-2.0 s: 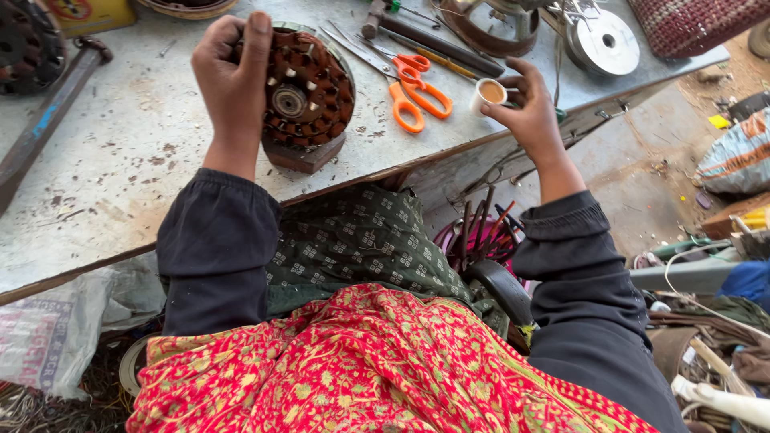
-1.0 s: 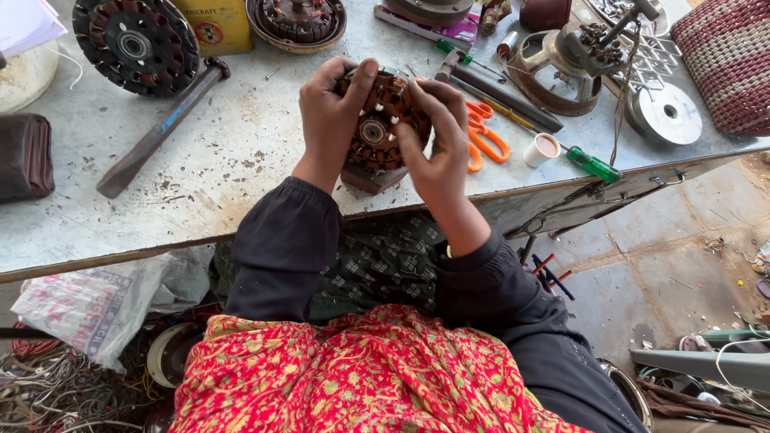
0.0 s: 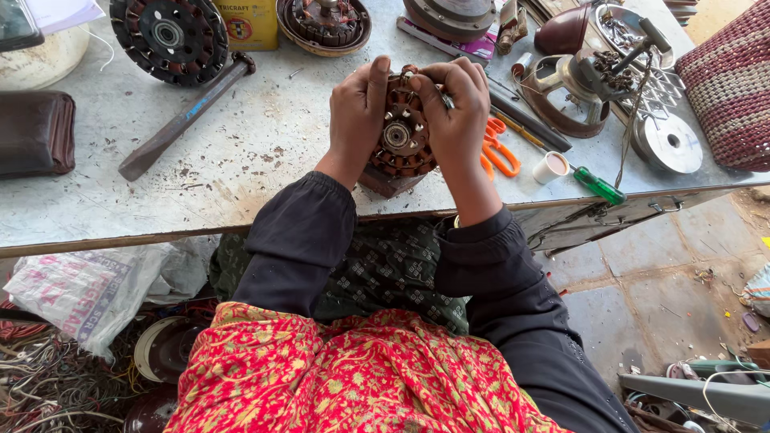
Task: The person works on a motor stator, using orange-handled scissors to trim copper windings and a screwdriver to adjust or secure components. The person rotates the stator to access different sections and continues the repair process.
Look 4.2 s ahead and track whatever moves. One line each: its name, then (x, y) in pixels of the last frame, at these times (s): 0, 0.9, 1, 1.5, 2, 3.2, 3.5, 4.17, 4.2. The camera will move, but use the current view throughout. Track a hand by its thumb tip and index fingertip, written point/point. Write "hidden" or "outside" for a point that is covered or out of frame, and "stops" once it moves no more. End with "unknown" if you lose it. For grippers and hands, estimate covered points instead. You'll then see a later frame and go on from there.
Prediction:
copper-wound motor stator with shaft: (402, 126) (400, 127) (400, 128) (404, 127) (405, 138) (399, 143) (397, 143) (407, 144) (411, 143)
left hand: (382, 66)/(386, 95) (378, 63)/(391, 92) (378, 63)/(390, 93) (381, 59)/(386, 99) (400, 82)/(403, 96) (371, 88)/(367, 121) (373, 87)/(365, 122) (387, 93)/(382, 116) (388, 93)/(383, 116)
right hand: (412, 80)/(423, 77) (404, 98)/(414, 77) (407, 101)/(412, 76) (427, 75)/(432, 61) (425, 80)/(414, 71) (443, 164)/(443, 151) (417, 122)/(414, 119) (433, 155)/(454, 123) (430, 153)/(451, 123)

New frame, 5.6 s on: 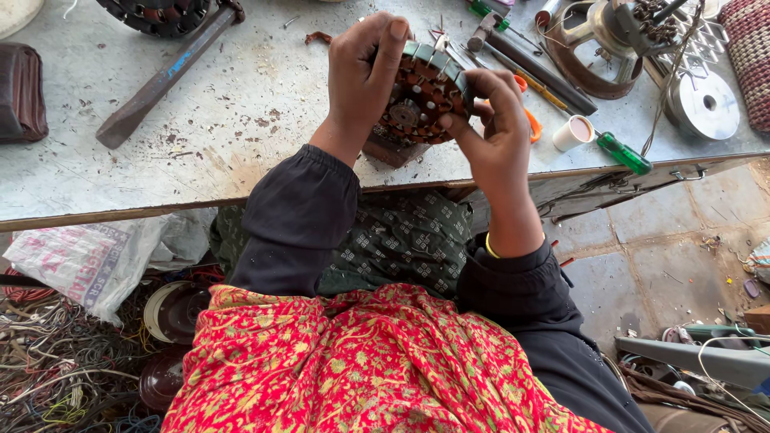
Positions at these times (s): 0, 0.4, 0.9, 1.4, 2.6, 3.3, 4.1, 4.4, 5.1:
copper-wound motor stator with shaft: (419, 94) (420, 100) (399, 106) (402, 91) (406, 105) (403, 108) (407, 106) (407, 104) (407, 114)
smaller red-orange scissors: (515, 81) (515, 81) (515, 81) (515, 81) (506, 160) (443, 232) (452, 218) (437, 226) (431, 214)
left hand: (399, 23)/(404, 45) (389, 32)/(417, 27) (372, 12)/(409, 6) (412, 65)/(411, 33) (428, 92)/(409, 58) (421, 100)/(415, 63) (430, 93)/(406, 60) (433, 93)/(406, 66) (435, 94)/(412, 85)
right hand: (443, 118)/(463, 80) (425, 133)/(447, 103) (408, 156)/(406, 136) (419, 135)/(415, 121) (510, 169)/(497, 162) (443, 259)/(426, 231) (453, 243)/(436, 219) (442, 250)/(428, 224) (433, 238)/(427, 218)

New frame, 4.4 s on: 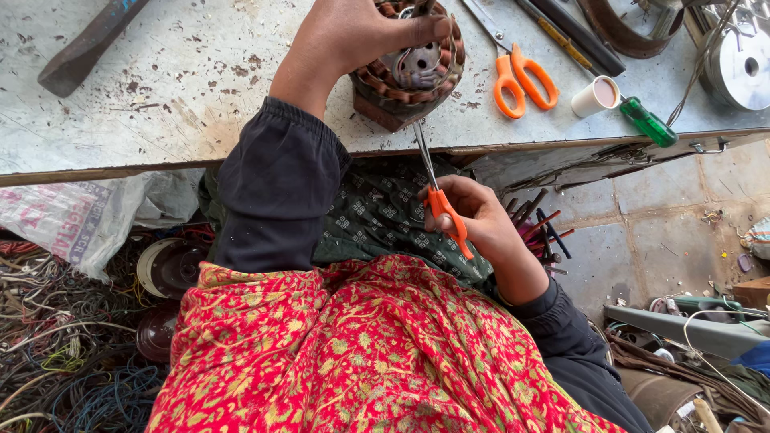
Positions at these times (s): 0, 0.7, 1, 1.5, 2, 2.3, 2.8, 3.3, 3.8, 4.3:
smaller red-orange scissors: (437, 195) (431, 182) (433, 182) (434, 183) (432, 174) (434, 172) (423, 162) (439, 165) (423, 153) (445, 146)
left hand: (440, 42)/(411, 8) (443, 43)/(418, 33) stops
right hand: (440, 222)/(427, 192) (431, 208)/(426, 186) (434, 209)/(428, 189) (442, 208)/(428, 193) (442, 200)/(423, 184) (443, 197)/(421, 181) (412, 183)/(426, 155) (434, 185)/(428, 171) (409, 170)/(431, 145) (452, 170)/(437, 145)

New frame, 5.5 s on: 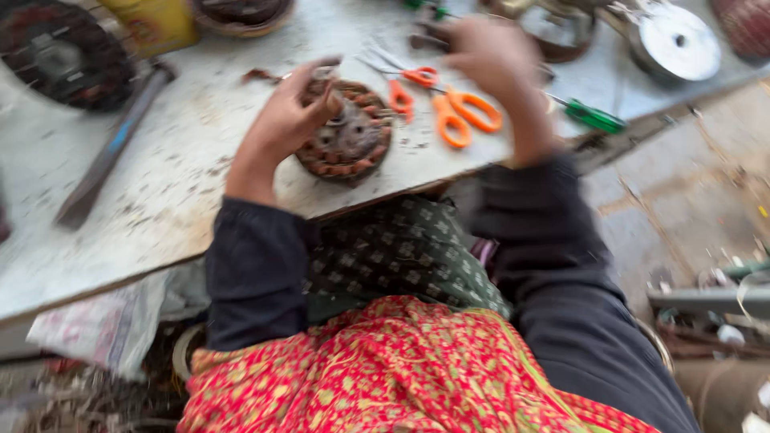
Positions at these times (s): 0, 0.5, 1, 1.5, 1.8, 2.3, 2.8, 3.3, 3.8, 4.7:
copper-wound motor stator with shaft: (344, 130) (325, 124) (325, 124) (312, 125) (318, 122) (322, 113) (321, 108) (321, 108) (320, 108) (331, 134)
long green-handled screwdriver with yellow sleeve: (557, 101) (501, 81) (579, 67) (511, 200) (457, 235) (461, 236) (461, 231) (456, 226) (431, 238) (425, 220)
scrap of copper winding: (261, 76) (249, 73) (227, 87) (195, 108) stops
left hand: (334, 96)/(326, 81) (240, 65)/(256, 51) (222, 66)/(211, 62) (327, 117)/(325, 63) (350, 106)/(330, 77) (350, 97)/(326, 78) (352, 93)/(321, 73) (331, 88)/(321, 80) (317, 83)/(314, 84) (330, 96)/(305, 100)
right hand: (441, 71)/(457, 54) (575, 122)/(568, 96) (623, 120)/(623, 94) (541, 268)/(536, 230) (511, 297)/(499, 249) (515, 288)/(502, 245) (516, 279)/(503, 240) (511, 278)/(502, 234) (474, 299)/(469, 255) (449, 261)/(456, 248)

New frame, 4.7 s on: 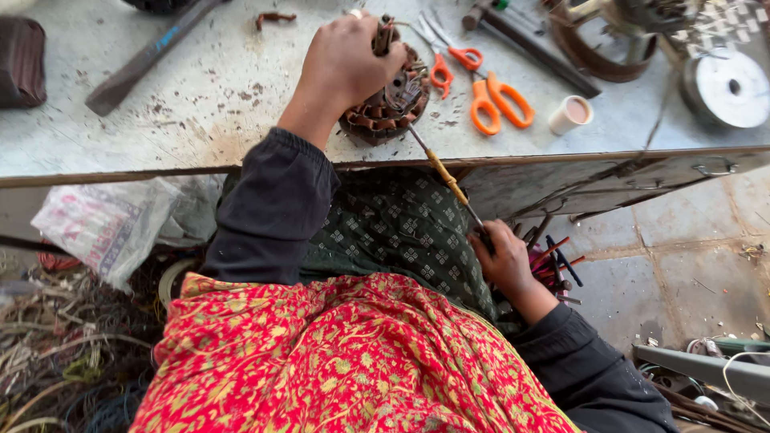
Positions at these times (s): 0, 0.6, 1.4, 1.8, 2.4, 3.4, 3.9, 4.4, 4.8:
copper-wound motor stator with shaft: (384, 91) (384, 82) (382, 93) (383, 96) (374, 68) (382, 84) (385, 100) (385, 80) (382, 77)
long green-handled screwdriver with yellow sleeve: (456, 190) (447, 178) (444, 187) (437, 187) (453, 191) (464, 187) (440, 194) (479, 185) (482, 187)
left hand: (395, 40)/(370, 42) (388, 34)/(369, 31) (403, 48)/(384, 29) (405, 57)/(393, 46) (368, 21)/(349, 12) (421, 40)/(380, 36) (419, 72)/(385, 74) (408, 27)/(384, 29) (402, 27)/(384, 44)
right hand: (470, 237)/(480, 226) (464, 217)/(473, 213) (458, 228)/(477, 233) (446, 221)/(463, 224) (471, 247)/(482, 256) (485, 232)/(500, 241) (453, 225)/(462, 228) (511, 235)/(520, 243) (511, 239)/(530, 251)

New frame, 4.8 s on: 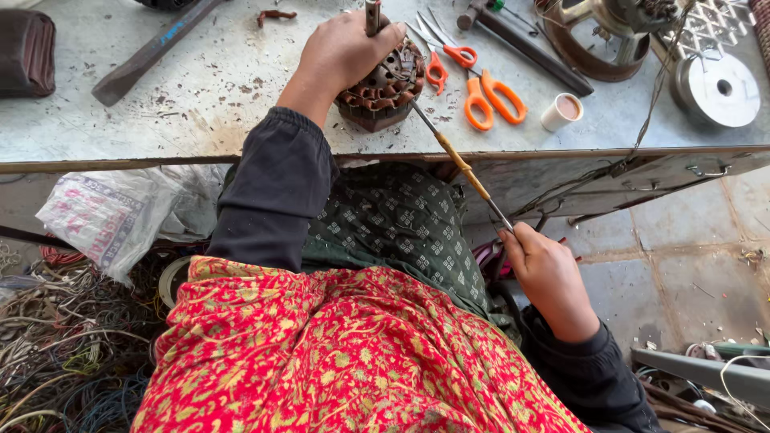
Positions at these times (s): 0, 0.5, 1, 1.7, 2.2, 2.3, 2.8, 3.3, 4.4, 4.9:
copper-wound motor stator with shaft: (379, 76) (381, 81) (382, 82) (387, 80) (389, 75) (392, 76) (387, 76) (393, 87) (393, 72) (388, 81)
long green-handled screwdriver with yellow sleeve: (474, 182) (446, 175) (433, 173) (449, 180) (463, 182) (467, 182) (440, 143) (451, 191) (461, 176) (420, 170)
left hand: (398, 27)/(381, 44) (393, 40)/(376, 33) (402, 43)/(406, 31) (389, 32)/(380, 46) (387, 26)/(377, 41) (387, 27)/(376, 41) (390, 31)/(381, 55) (393, 41)/(380, 62) (389, 23)/(378, 44) (388, 35)/(377, 63)
right hand: (501, 232)/(519, 244) (461, 215)/(470, 226) (448, 204)/(456, 210) (467, 225)/(478, 238) (488, 234)/(498, 244) (492, 234)/(502, 245) (439, 182)/(444, 194) (473, 235)/(482, 248) (484, 226)/(486, 231) (434, 199)/(442, 206)

